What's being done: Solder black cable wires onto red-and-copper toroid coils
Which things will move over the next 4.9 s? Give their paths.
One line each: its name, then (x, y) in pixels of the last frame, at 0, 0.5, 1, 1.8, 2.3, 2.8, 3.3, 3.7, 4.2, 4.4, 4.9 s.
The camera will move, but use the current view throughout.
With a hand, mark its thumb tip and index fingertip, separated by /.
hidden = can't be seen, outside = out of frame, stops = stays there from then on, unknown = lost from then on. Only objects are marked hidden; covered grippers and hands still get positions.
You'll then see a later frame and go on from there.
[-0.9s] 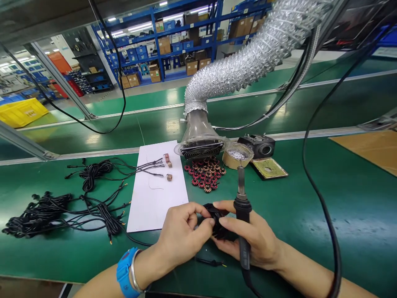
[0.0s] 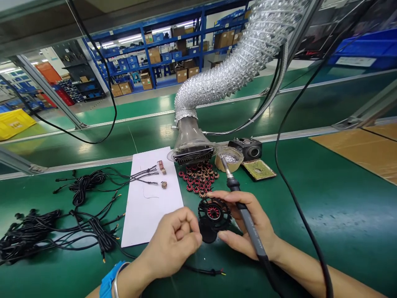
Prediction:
soldering iron: (244, 211) (235, 220) (233, 218) (233, 221) (231, 220) (230, 220) (229, 219) (234, 217) (234, 219) stops
round black fixture with red toroid coil: (214, 214) (207, 223) (206, 222) (204, 225) (204, 225) (205, 224) (204, 223) (207, 222) (208, 226) stops
left hand: (200, 241)/(197, 239) (199, 227)/(199, 230) (198, 223)/(197, 229) (200, 233)/(202, 233) (202, 233)/(204, 235) (194, 228)/(197, 230) (201, 236)/(205, 241) (195, 233)/(193, 210) (205, 243)/(199, 209) (203, 243)/(200, 209) (199, 240)/(201, 210)
right hand: (221, 232)/(225, 202) (213, 243)/(216, 209) (214, 244)/(212, 205) (212, 245)/(216, 214) (211, 247)/(212, 209) (212, 245)/(211, 208) (211, 243)/(210, 207) (214, 243)/(216, 208) (220, 248)/(217, 209) stops

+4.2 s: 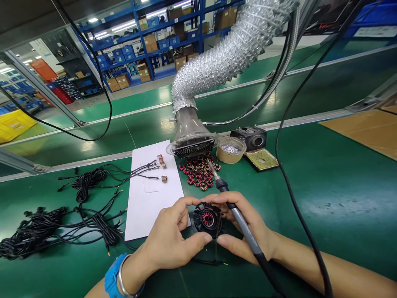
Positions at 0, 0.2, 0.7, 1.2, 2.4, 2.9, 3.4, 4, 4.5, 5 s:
soldering iron: (235, 212) (235, 213) (236, 215) (238, 213) (231, 216) (229, 214) (226, 213) (227, 215) (231, 213) (228, 218)
left hand: (206, 236)/(199, 203) (204, 236)/(201, 203) (200, 233)/(202, 204) (202, 230)/(201, 203) (201, 226)/(202, 229) (198, 221)/(194, 219) (200, 215)/(194, 229) (200, 217)/(194, 228) (200, 215)/(195, 219) (202, 227)/(198, 212)
right hand: (220, 241)/(216, 203) (219, 239)/(216, 204) (218, 240)/(217, 205) (217, 245)/(217, 202) (218, 246)/(210, 207) (221, 242)/(208, 208) (220, 232)/(207, 210) (219, 232)/(207, 208) (221, 238)/(208, 202) (215, 235)/(207, 204)

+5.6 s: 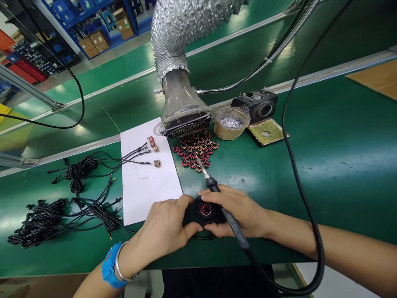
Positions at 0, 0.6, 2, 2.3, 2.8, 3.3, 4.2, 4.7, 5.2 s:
soldering iron: (225, 209) (232, 204) (233, 202) (232, 201) (238, 199) (228, 205) (227, 208) (228, 205) (229, 205)
left hand: (196, 224)/(191, 205) (201, 212)/(198, 206) (208, 213)/(206, 205) (200, 210)/(199, 212) (196, 212)/(195, 217) (199, 212)/(198, 208) (194, 207)/(195, 214) (191, 206)/(198, 204) (196, 207)/(201, 207)
right hand: (209, 225)/(202, 200) (219, 215)/(212, 196) (218, 204)/(209, 191) (221, 203)/(209, 190) (226, 202)/(212, 187) (218, 214)/(206, 192) (218, 213)/(205, 196) (219, 214)/(206, 195) (218, 217)/(206, 195)

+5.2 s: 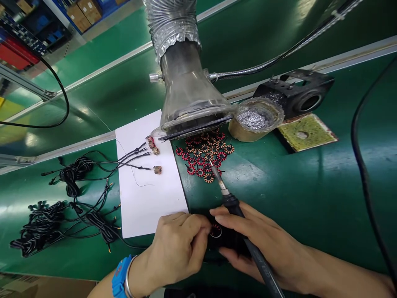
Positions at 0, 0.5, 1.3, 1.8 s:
soldering iron: (247, 236) (245, 233) (247, 239) (245, 248)
left hand: (204, 231)/(210, 232) (205, 232)/(216, 226) (206, 228)/(200, 232) (206, 238)/(208, 243)
right hand: (230, 244)/(217, 221) (230, 242)/(217, 215) (231, 244)/(219, 217) (230, 237)/(216, 230)

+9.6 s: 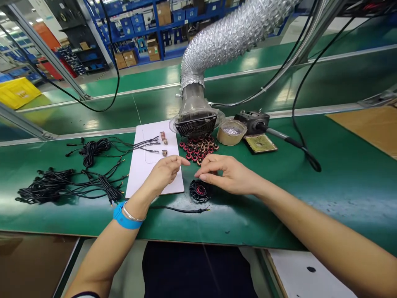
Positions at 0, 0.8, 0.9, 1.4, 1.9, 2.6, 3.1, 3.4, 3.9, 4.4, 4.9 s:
left hand: (185, 160)/(188, 164) (175, 157)/(176, 155) (175, 159)/(177, 156) (177, 161)/(177, 157) (205, 184)/(194, 185) (190, 165)/(184, 172) (192, 166)/(184, 173) (191, 166)/(184, 174) (192, 166)/(184, 174) (179, 182)/(181, 181) (178, 179)/(179, 182)
right hand: (200, 175)/(195, 177) (201, 182)/(194, 182) (201, 182)/(195, 182) (202, 183)/(195, 182) (200, 180)/(193, 180) (205, 185)/(203, 190) (205, 186)/(203, 189) (204, 186)/(201, 190) (208, 190)/(205, 192) (211, 185)/(210, 189) (205, 189)/(200, 191)

